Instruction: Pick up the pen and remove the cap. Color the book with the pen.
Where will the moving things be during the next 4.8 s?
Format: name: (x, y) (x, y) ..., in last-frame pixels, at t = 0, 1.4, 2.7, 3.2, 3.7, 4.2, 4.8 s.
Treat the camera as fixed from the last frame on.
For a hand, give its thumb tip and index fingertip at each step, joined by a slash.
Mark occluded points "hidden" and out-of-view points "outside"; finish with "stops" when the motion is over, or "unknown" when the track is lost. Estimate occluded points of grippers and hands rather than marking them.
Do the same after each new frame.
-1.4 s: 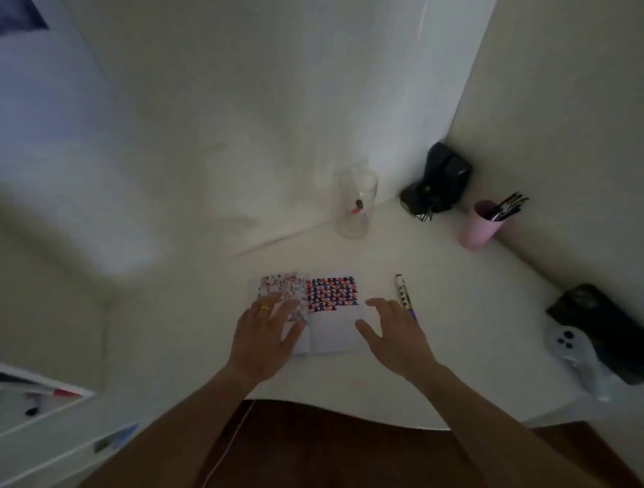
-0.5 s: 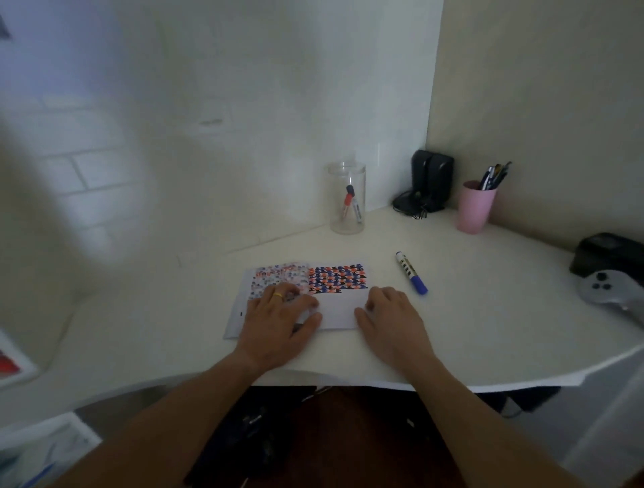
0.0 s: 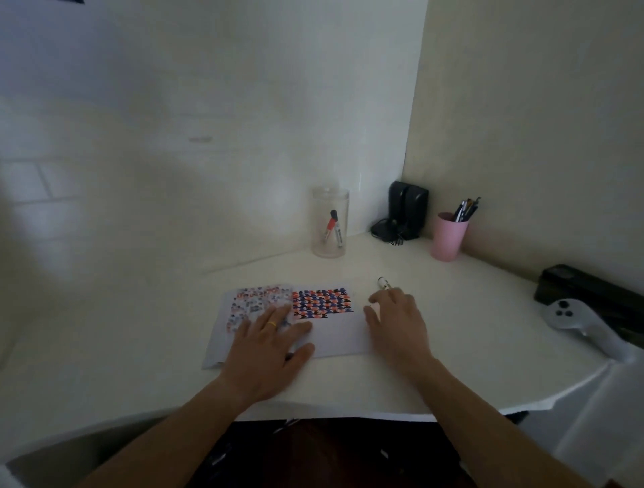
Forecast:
white marker with blue end: (385, 285) (351, 282) (350, 284) (360, 281) (373, 289) stops
blue marker cap: hidden (319, 292) (319, 289) (303, 280) (306, 303) stops
left hand: (309, 343)/(309, 321) (306, 277)/(307, 283) (313, 285)/(303, 289) (300, 270)/(301, 283) (301, 299)/(307, 290) (304, 301)/(310, 291) (304, 297)/(310, 295)
right hand: (368, 305)/(371, 297) (332, 278)/(331, 277) (320, 271)/(320, 287) (333, 274)/(330, 281) (336, 294)/(337, 293) stops

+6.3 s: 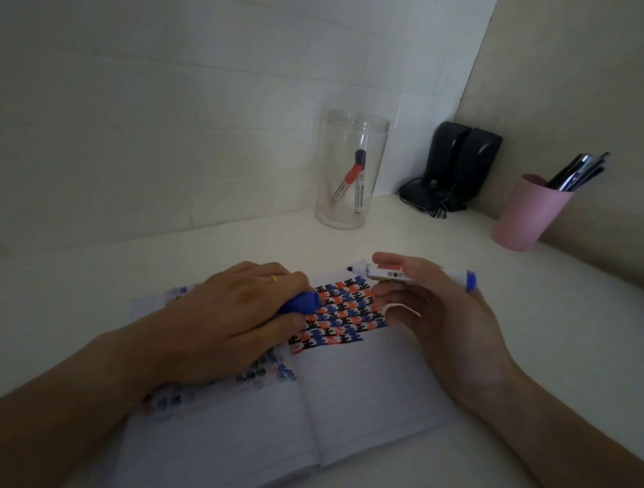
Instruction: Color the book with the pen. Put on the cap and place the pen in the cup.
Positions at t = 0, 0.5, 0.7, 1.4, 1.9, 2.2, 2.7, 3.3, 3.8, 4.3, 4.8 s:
white marker with blue end: (408, 275) (407, 270) (400, 270) (372, 283) (375, 293) (356, 295) (390, 290) (376, 71) (360, 59) (333, 177) (333, 177)
blue marker cap: (302, 303) (293, 260) (292, 267) (305, 280) (308, 292) (317, 283) (394, 249) (436, 81) (393, 42) (346, 152) (346, 152)
left hand: (304, 313)/(312, 295) (297, 274)/(297, 255) (300, 278)/(298, 259) (310, 286)/(313, 269) (323, 288)/(324, 300) (324, 288)/(315, 240) (292, 269)/(281, 270) (264, 246)/(256, 256) (267, 248)/(259, 256) (269, 250)/(261, 256) (282, 282)/(293, 275)
right hand: (404, 268)/(376, 260) (405, 274)/(387, 266) (411, 271)/(387, 263) (385, 287)/(366, 274) (385, 299)/(367, 283) (377, 312)/(382, 298) (382, 284)/(388, 229) (402, 94)/(441, 69) (386, 61)/(406, 32) (365, 97)/(366, 111) (368, 269)/(359, 264)

